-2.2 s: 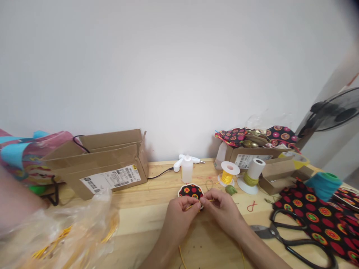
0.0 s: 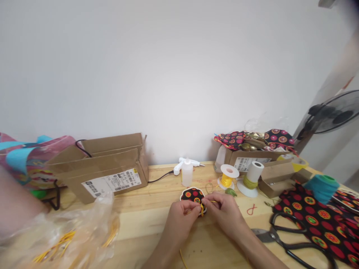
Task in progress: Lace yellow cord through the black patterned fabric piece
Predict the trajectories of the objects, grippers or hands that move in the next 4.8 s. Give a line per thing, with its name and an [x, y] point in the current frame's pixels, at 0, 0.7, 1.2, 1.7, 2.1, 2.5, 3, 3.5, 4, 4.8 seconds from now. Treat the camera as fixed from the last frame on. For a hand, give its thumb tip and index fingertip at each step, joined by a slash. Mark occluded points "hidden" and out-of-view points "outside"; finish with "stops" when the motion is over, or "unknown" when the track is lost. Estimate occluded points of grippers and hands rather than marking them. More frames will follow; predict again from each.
left hand: [202, 206]/[205, 210] [202, 207]/[205, 209] [201, 205]/[203, 208] [200, 203]/[203, 206] [199, 203]/[202, 204] [199, 202]/[202, 200] [200, 203]/[203, 203] [200, 205]/[203, 209] [198, 203]/[201, 206] [197, 204]/[197, 196]
right hand: [204, 199]/[202, 205] [205, 198]/[204, 204] [204, 197]/[207, 206] [210, 196]/[205, 201] [205, 202]/[196, 197] [205, 203]/[197, 197] [205, 200]/[196, 197] [201, 208]/[194, 204] [202, 206]/[199, 211] [199, 204]/[194, 210]

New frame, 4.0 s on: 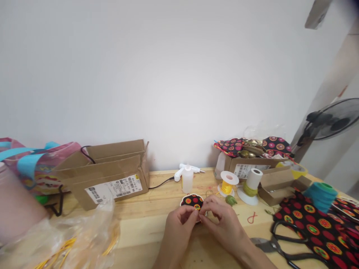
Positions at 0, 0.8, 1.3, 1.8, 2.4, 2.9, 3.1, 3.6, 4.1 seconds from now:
yellow cord: [199, 212] [198, 212] [199, 211] [204, 215] [203, 216] [206, 218] [207, 216] [207, 215] [207, 213]
left hand: [199, 210]/[202, 213] [198, 211]/[198, 203] [200, 214]/[199, 204] [202, 216]/[201, 208] [200, 215]/[202, 209] [203, 219]/[206, 219] [204, 219]/[205, 220] [205, 217]/[209, 216] [208, 218]/[209, 215]
right hand: [203, 213]/[200, 218] [200, 211]/[195, 217] [201, 213]/[198, 216] [212, 219]/[212, 218] [203, 218]/[204, 211] [212, 218]/[206, 207] [217, 211]/[208, 209] [213, 211]/[211, 215] [213, 207]/[211, 212]

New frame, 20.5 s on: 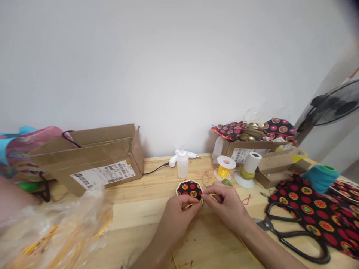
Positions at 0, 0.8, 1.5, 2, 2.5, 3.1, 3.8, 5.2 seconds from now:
yellow cord: [202, 201] [201, 200] [200, 202] [197, 201] [198, 202] [197, 200] [195, 200] [192, 204]
left hand: [201, 203]/[205, 205] [200, 201]/[203, 205] [199, 200]/[202, 203] [196, 200]/[198, 205] [198, 202]/[203, 200] [199, 197]/[200, 202] [197, 198]/[194, 186] [193, 204]/[196, 188]
right hand: [204, 193]/[202, 197] [205, 193]/[203, 197] [205, 192]/[203, 196] [206, 188]/[204, 197] [202, 206]/[193, 203] [201, 199]/[197, 200] [201, 198]/[199, 202] [202, 203]/[196, 205]

